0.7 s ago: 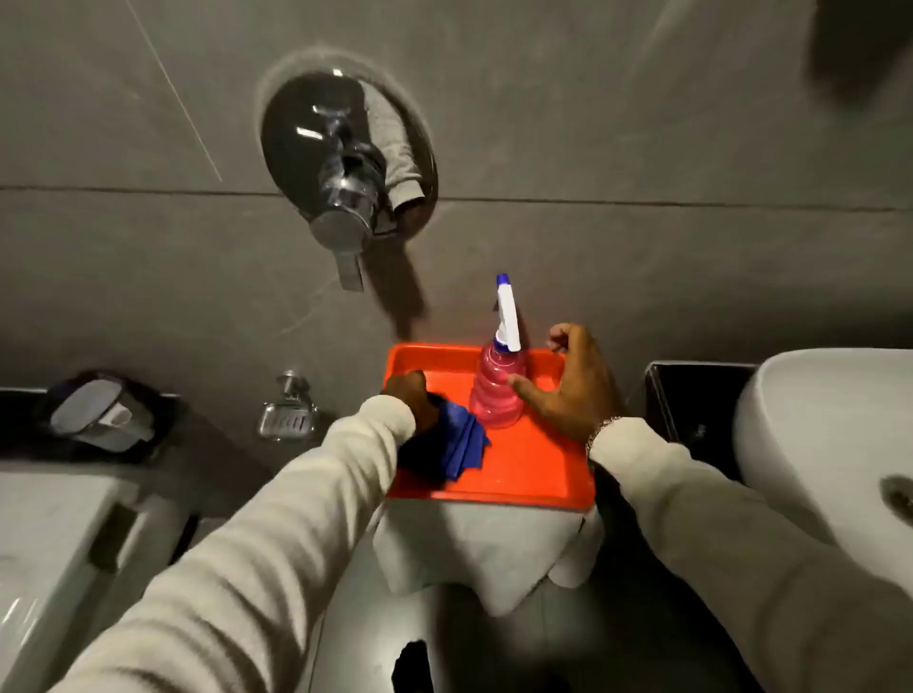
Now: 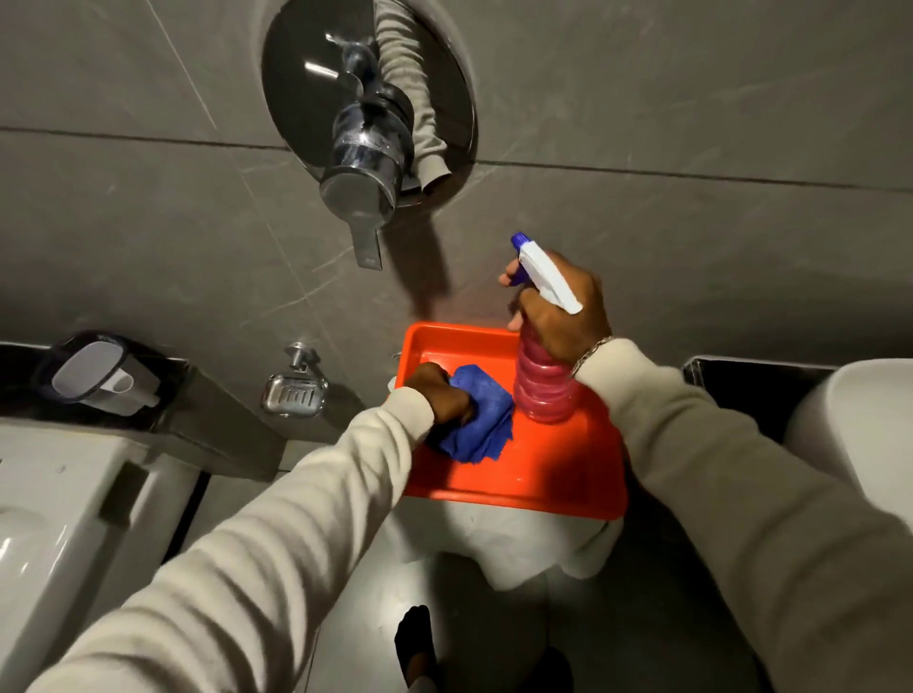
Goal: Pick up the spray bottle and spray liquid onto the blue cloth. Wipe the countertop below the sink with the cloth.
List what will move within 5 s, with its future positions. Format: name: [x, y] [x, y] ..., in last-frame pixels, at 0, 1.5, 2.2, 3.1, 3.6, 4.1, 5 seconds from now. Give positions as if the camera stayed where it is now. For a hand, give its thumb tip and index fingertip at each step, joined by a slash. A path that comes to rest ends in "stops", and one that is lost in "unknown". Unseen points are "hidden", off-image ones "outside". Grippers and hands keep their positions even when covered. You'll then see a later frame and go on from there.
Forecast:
pink spray bottle: [546, 357] [696, 464] [532, 369] [564, 411] stops
blue cloth: [474, 414] [490, 420] [439, 455] outside outside outside outside
left hand: [473, 414]/[463, 410] [476, 445]/[482, 378] [427, 464]/[433, 406] outside outside outside outside
right hand: [528, 300]/[509, 276] [557, 440]/[584, 430] [523, 315]/[526, 303] outside outside outside outside

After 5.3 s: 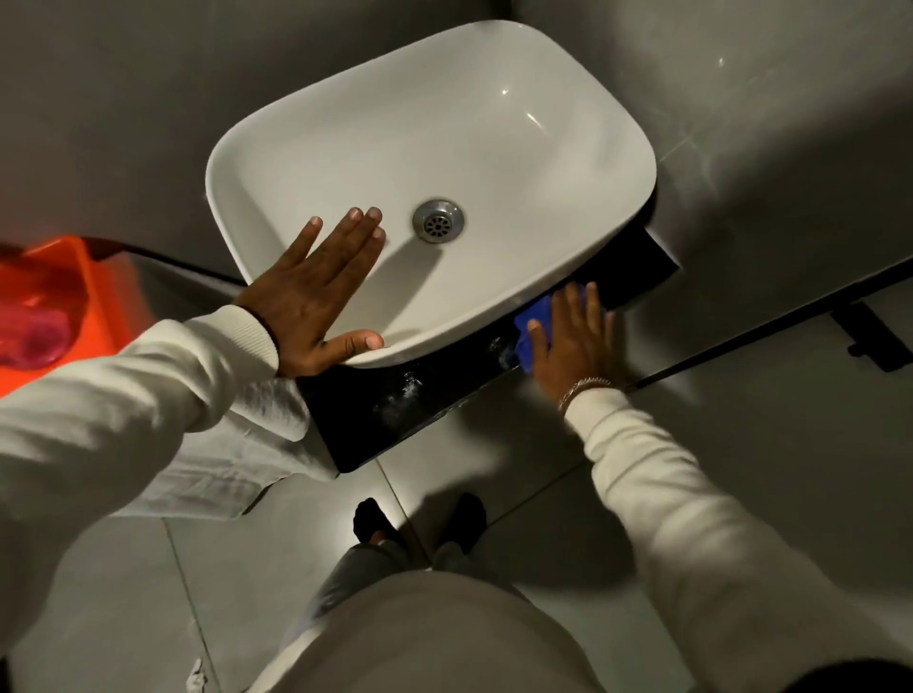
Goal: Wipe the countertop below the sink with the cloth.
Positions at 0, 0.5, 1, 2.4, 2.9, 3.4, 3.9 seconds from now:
blue cloth: [548, 329] [476, 373] [409, 397] [293, 339] [274, 313] [243, 247] [212, 225]
left hand: [382, 333]/[379, 234] [379, 333]/[376, 230] [304, 291]/[327, 193] [264, 203]/[308, 125] [255, 171]/[296, 94] [261, 168]/[298, 95] [165, 215]/[160, 205]
right hand: [538, 324]/[561, 291] [459, 388]/[484, 343] [390, 399]/[437, 363] [261, 385]/[290, 331] [250, 359]/[271, 303] [226, 279]/[241, 220] [208, 269]/[208, 221]

